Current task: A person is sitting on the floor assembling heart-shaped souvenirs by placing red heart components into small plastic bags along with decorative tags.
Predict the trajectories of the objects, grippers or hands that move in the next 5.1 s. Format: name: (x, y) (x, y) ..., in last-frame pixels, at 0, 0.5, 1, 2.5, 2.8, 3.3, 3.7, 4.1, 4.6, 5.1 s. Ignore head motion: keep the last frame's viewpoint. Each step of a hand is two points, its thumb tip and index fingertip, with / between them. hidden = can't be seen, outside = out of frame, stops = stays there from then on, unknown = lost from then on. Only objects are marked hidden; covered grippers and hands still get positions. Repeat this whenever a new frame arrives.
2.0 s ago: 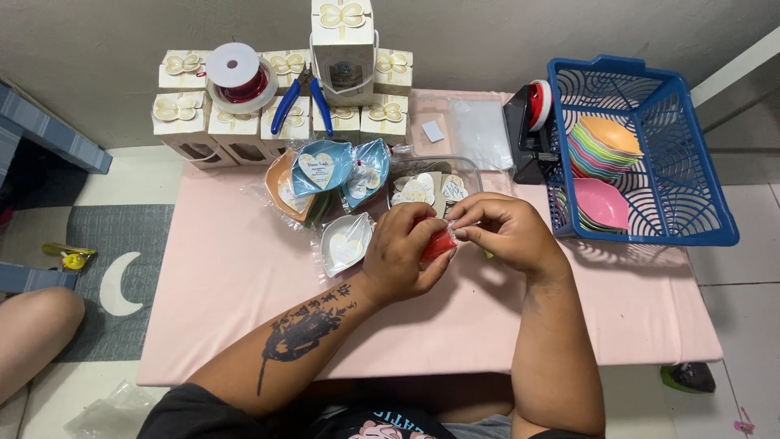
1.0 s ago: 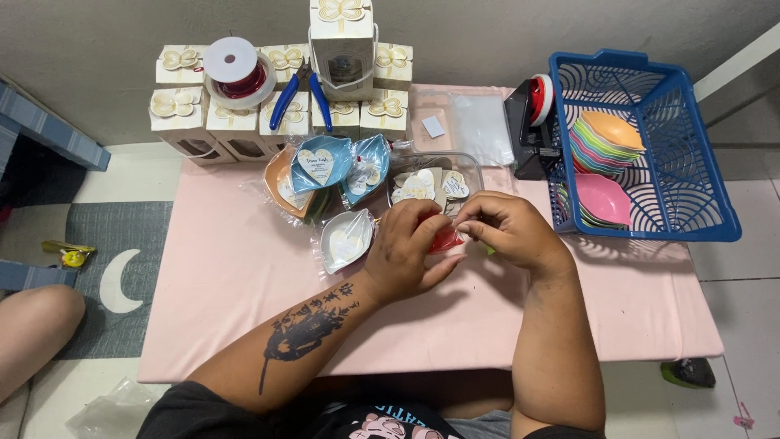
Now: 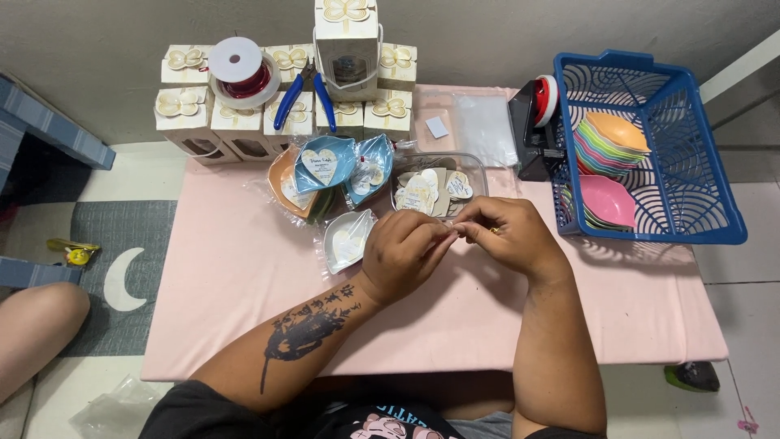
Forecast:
red leaf-shaped dish with heart tag in clear bag: (451, 256) (454, 264) (443, 249) (440, 268) (437, 270) (422, 275) (424, 282) (435, 267) stops
left hand: (453, 235)/(443, 235) (461, 263)/(456, 215) (462, 268)/(454, 217) (449, 246)/(454, 243) (451, 243)/(455, 245) (442, 231)/(446, 238) (449, 241)/(453, 247) (454, 255)/(448, 228) (450, 238)/(453, 244) (451, 238)/(454, 245)
right hand: (457, 226)/(456, 223) (478, 231)/(478, 231) (469, 232)/(467, 227) (455, 228)/(442, 230) (458, 223)/(442, 222) (455, 242)/(445, 224) (455, 246)/(452, 238) (451, 232)/(451, 227) (453, 234)/(449, 225) (452, 221)/(443, 212)

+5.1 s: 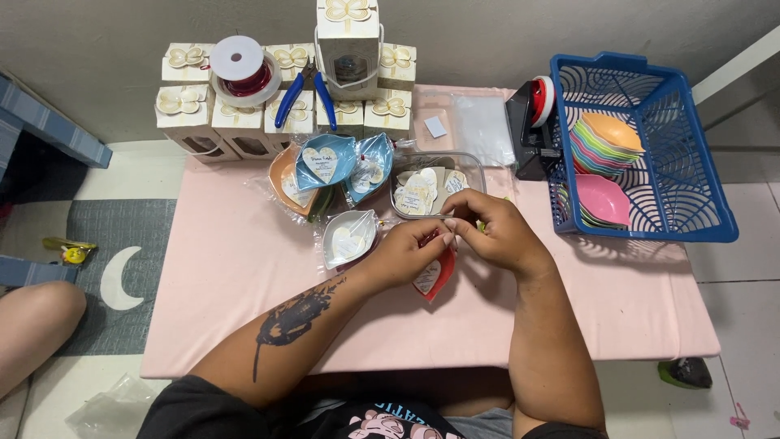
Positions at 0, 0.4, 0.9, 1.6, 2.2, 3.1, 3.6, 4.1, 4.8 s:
red leaf-shaped dish with heart tag in clear bag: (433, 271) (426, 269) (423, 272) (431, 273) (436, 288) stops
left hand: (449, 236)/(452, 243) (443, 226)/(449, 233) (440, 228)/(446, 233) (449, 247)/(455, 242) (465, 257)/(471, 266) stops
right hand: (450, 220)/(442, 211) (461, 225)/(451, 198) (450, 231)/(447, 223) (458, 237)/(458, 239) (483, 224)/(486, 232) (506, 221)/(503, 216) (502, 223)/(499, 217) (507, 224)/(502, 215) (504, 221)/(505, 216)

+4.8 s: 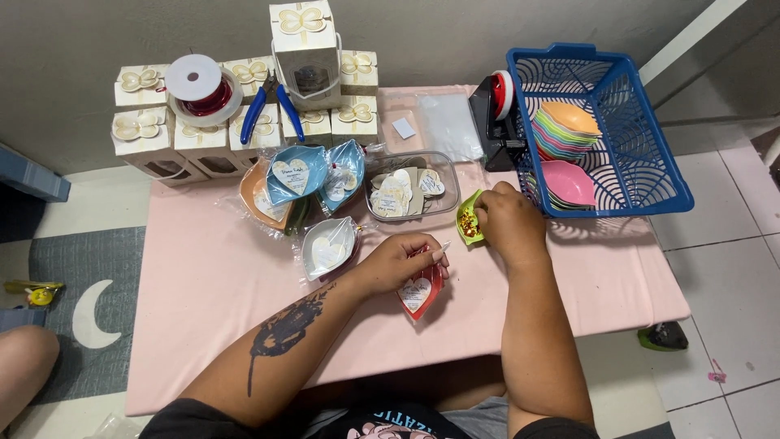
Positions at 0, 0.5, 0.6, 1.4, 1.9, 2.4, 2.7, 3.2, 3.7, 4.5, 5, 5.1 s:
red leaf-shaped dish with heart tag in clear bag: (418, 290) (419, 289) (418, 290) (418, 289) (419, 289) (418, 290) (419, 289) (419, 289) (419, 290) (419, 289) (421, 271) (420, 270)
small metallic twist tie: hidden hidden hidden hidden hidden hidden hidden hidden hidden (475, 209) (441, 227) (438, 228)
left hand: (447, 257)/(449, 266) (447, 258)/(450, 267) (445, 256)/(449, 265) (447, 256)/(450, 265) (447, 258)/(450, 266) (448, 258)/(450, 266) (448, 257)/(449, 267) (449, 259)/(452, 268) (449, 258)/(452, 267) (447, 256)/(451, 265) (435, 237)/(443, 242) (430, 235)/(437, 239)
right hand: (479, 215)/(479, 209) (481, 206)/(479, 200) (483, 206)/(473, 199) (480, 221)/(476, 215) (477, 217)/(475, 212) (473, 218)/(474, 213) (475, 216)/(475, 212) (474, 218)/(475, 214) (475, 217)/(477, 213) (476, 211)/(475, 206) (449, 229)/(447, 224) (450, 228)/(446, 224)

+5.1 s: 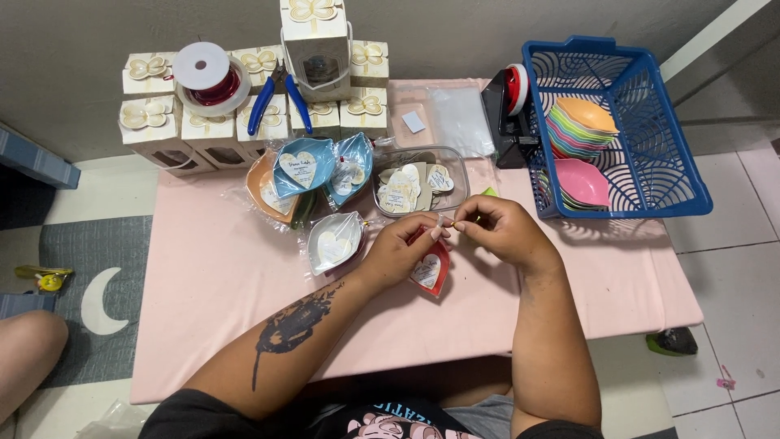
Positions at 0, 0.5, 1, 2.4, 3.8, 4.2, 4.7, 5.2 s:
small metallic twist tie: (447, 224) (446, 232) (446, 231) (456, 239) (458, 242) (460, 235) (454, 234) (439, 223)
left hand: (438, 231)/(446, 235) (440, 235)/(443, 233) (437, 234)/(442, 230) (446, 247)/(453, 246) (448, 249)/(452, 249) (449, 249)/(455, 247) (445, 241)/(452, 241) (433, 225)/(446, 229)
right hand: (459, 225)/(455, 221) (453, 235)/(450, 230) (450, 232)/(446, 223) (460, 236)/(459, 214) (460, 234)/(462, 209) (462, 230)/(466, 207) (458, 232)/(456, 223) (445, 227)/(446, 218)

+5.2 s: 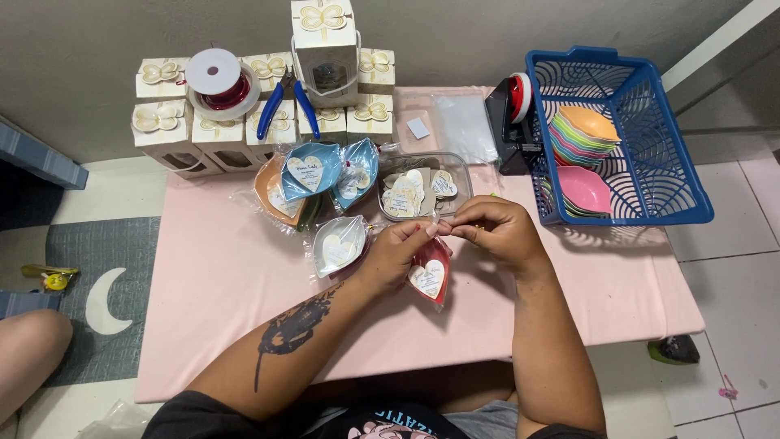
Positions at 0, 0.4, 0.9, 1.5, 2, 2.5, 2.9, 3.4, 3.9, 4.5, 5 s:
left hand: (437, 229)/(449, 234) (434, 225)/(444, 227) (433, 223)/(443, 227) (433, 223)/(441, 225) (433, 228)/(444, 233) (440, 237)/(448, 243) (440, 239)/(450, 243) (444, 250)/(446, 260) (436, 233)/(442, 231) (434, 226)/(433, 226) (431, 224)/(431, 226)
right hand: (448, 232)/(449, 223) (450, 222)/(452, 221) (451, 215)/(453, 222) (450, 216)/(453, 219) (450, 223)/(451, 222) (445, 236)/(451, 232) (447, 237)/(450, 225) (447, 254)/(444, 248) (443, 228)/(443, 224) stops

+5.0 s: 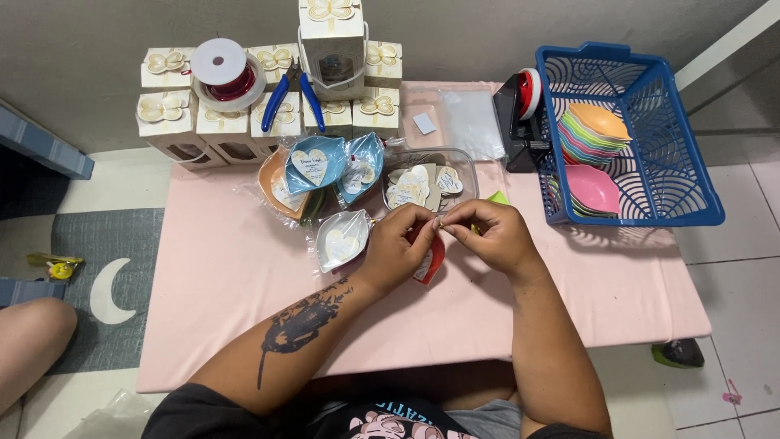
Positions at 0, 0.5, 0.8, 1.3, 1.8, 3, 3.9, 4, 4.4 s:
red leaf-shaped dish with heart tag in clear bag: (429, 256) (435, 247) (435, 245) (435, 256) (439, 257) (434, 279) (438, 265) stops
small metallic twist tie: (439, 223) (446, 220) (445, 218) (446, 219) (441, 218) (459, 244) (445, 226) stops
left hand: (435, 221)/(435, 222) (438, 226)/(440, 220) (435, 224)/(441, 219) (437, 219)/(444, 212) (433, 221)/(440, 214) (452, 246)/(455, 241) (445, 226)/(444, 219) (443, 226)/(445, 219) (438, 227)/(441, 219)
right hand: (447, 227)/(447, 221) (449, 224)/(454, 217) (449, 222)/(456, 216) (447, 221)/(455, 217) (446, 220)/(447, 213) (459, 237)/(454, 231) (450, 227)/(455, 203) stops

